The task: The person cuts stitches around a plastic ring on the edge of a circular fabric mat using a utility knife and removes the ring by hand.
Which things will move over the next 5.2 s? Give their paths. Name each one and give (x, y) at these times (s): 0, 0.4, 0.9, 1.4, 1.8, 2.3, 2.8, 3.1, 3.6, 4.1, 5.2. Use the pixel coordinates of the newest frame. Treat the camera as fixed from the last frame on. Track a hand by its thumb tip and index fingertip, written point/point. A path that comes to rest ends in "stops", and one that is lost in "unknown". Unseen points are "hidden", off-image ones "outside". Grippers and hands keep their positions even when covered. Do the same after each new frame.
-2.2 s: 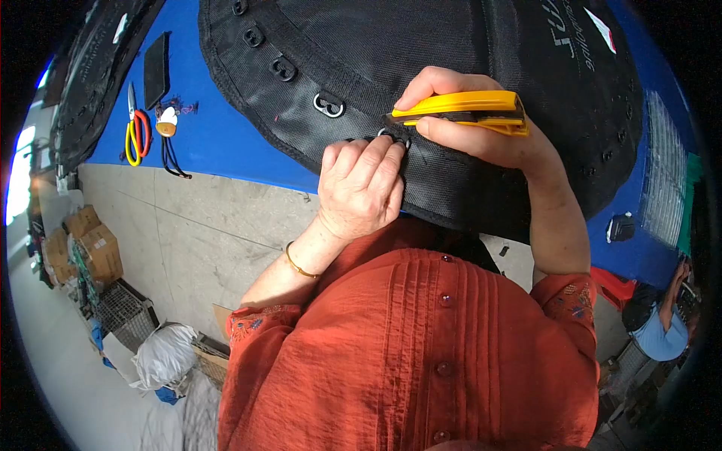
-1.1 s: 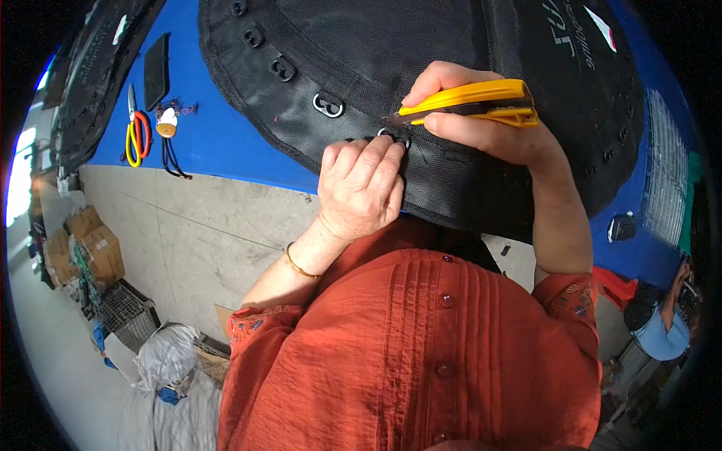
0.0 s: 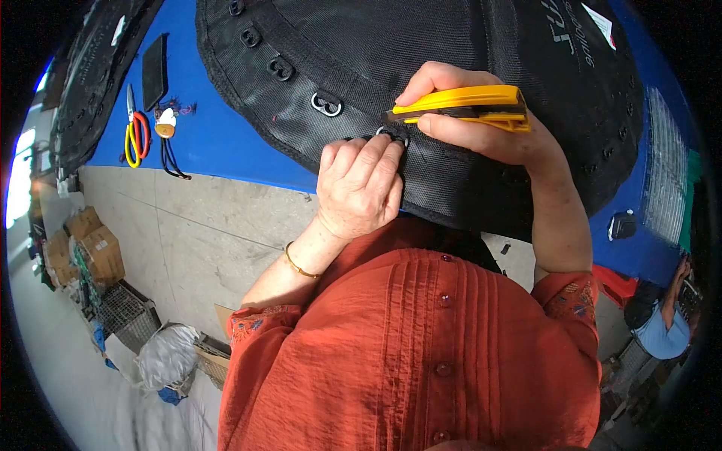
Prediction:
yellow utility knife: (465, 106) (470, 100) (478, 99) (479, 101) (488, 92) (483, 94) (467, 51) (445, 58) stops
right hand: (426, 122)/(414, 107) (436, 122)/(424, 108) (442, 128)/(433, 113) (441, 131)/(435, 115) (440, 122)/(442, 106) (432, 120)/(425, 95) (424, 111)/(424, 96) (406, 102)/(411, 91) (399, 103)/(405, 92) (398, 109)/(400, 96) (400, 104)/(407, 99)

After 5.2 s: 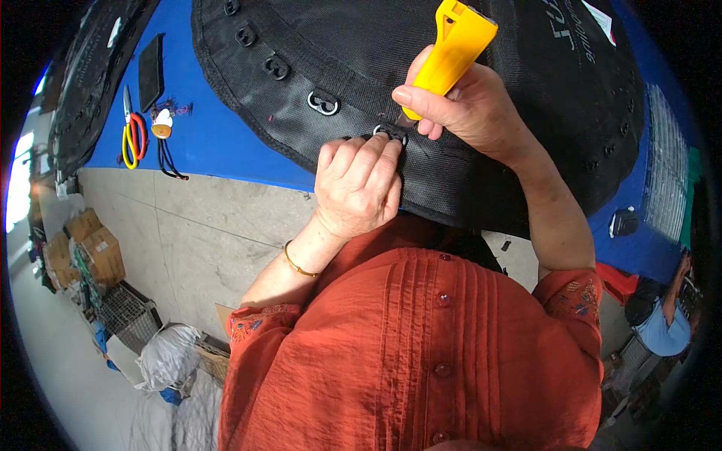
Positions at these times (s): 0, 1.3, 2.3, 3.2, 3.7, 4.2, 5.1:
yellow utility knife: (447, 60) (444, 62) (466, 41) (461, 37) (455, 39) (456, 38) (470, 40)
right hand: (401, 101)/(408, 96) (393, 102)/(404, 105) (417, 52)/(423, 52) (411, 53)/(412, 53) (414, 50)/(408, 61) (410, 52)/(413, 55) (421, 50)/(417, 50)

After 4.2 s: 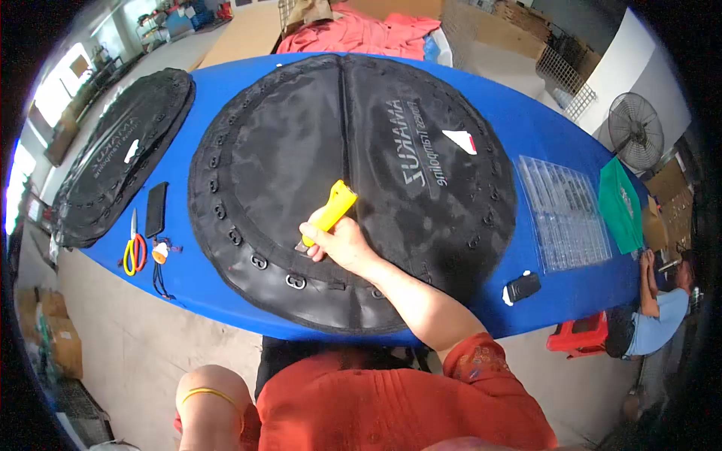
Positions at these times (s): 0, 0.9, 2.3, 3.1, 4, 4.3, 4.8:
yellow utility knife: (328, 213) (331, 213) (325, 228) (324, 230) (326, 233) (325, 231) (323, 225)
right hand: (302, 228)/(306, 229) (304, 226)/(306, 226) (300, 260)/(304, 254) (299, 262)/(301, 257) (293, 264)/(301, 257) (295, 255)/(297, 251) (300, 251)/(304, 254)

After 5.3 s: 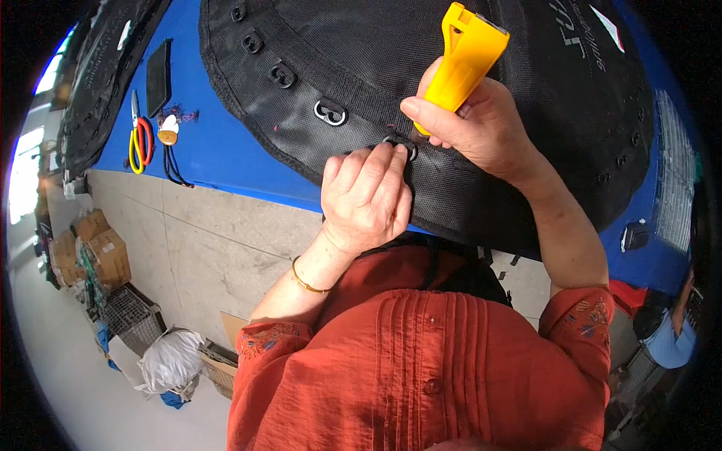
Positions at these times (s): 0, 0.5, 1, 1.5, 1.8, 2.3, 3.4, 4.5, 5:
yellow utility knife: (459, 68) (458, 73) (455, 73) (456, 74) (453, 72) (479, 84) (458, 69) (450, 70) (457, 73)
right hand: (414, 110)/(420, 106) (408, 115)/(415, 113) (402, 115)/(409, 110) (402, 115)/(409, 110) (404, 109)/(412, 111) (403, 101)/(408, 96) (409, 108)/(415, 108) (401, 114)/(408, 112) (402, 117)/(410, 114)

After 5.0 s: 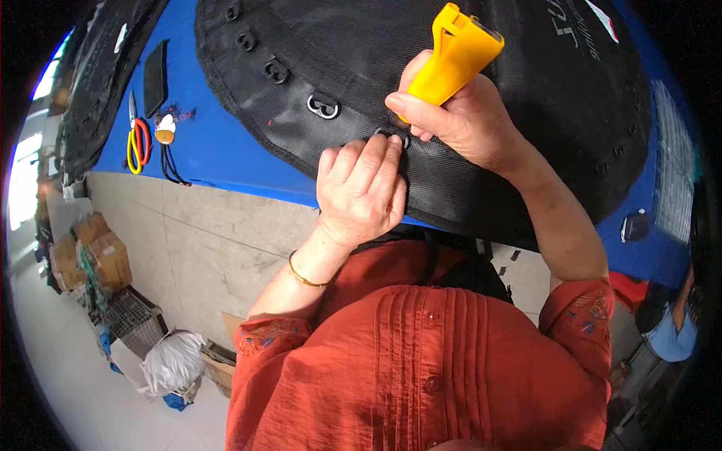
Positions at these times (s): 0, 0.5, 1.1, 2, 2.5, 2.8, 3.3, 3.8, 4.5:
yellow utility knife: (448, 63) (447, 65) (458, 54) (445, 62) (446, 61) (451, 62) (462, 39) (463, 38) (459, 48)
right hand: (394, 108)/(403, 105) (389, 105)/(404, 115) (405, 89)/(411, 90) (394, 105)/(400, 103) (392, 106)/(398, 103) (394, 107)/(396, 101) (414, 59)/(408, 52) (421, 39)/(418, 56) (421, 60)/(416, 57)

